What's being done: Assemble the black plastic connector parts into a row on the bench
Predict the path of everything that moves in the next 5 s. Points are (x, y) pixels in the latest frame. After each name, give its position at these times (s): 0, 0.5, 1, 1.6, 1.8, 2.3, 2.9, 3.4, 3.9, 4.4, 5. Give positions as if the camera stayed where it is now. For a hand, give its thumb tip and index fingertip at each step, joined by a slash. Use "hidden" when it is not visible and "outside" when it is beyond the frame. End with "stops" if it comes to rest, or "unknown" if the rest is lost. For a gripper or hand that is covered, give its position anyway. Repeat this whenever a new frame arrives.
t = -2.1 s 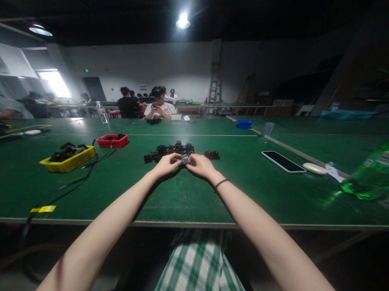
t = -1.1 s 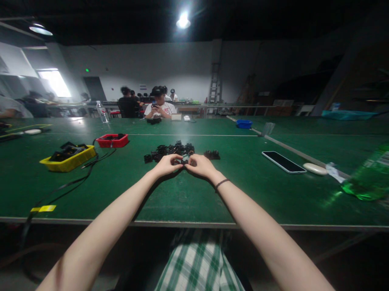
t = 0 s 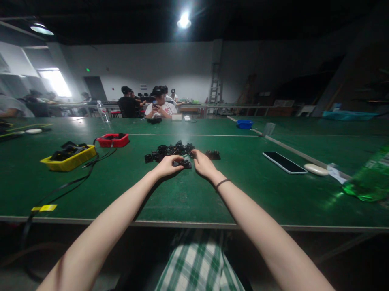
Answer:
right hand: (196, 159)/(192, 151) (198, 161)/(192, 152) (199, 161)/(193, 153) (198, 161)/(193, 154) (196, 161)/(193, 156) (194, 162)/(194, 157) (195, 161)/(193, 157) (197, 160)/(192, 155) (197, 160)/(191, 155) (195, 159)/(189, 156) (192, 159)/(188, 158)

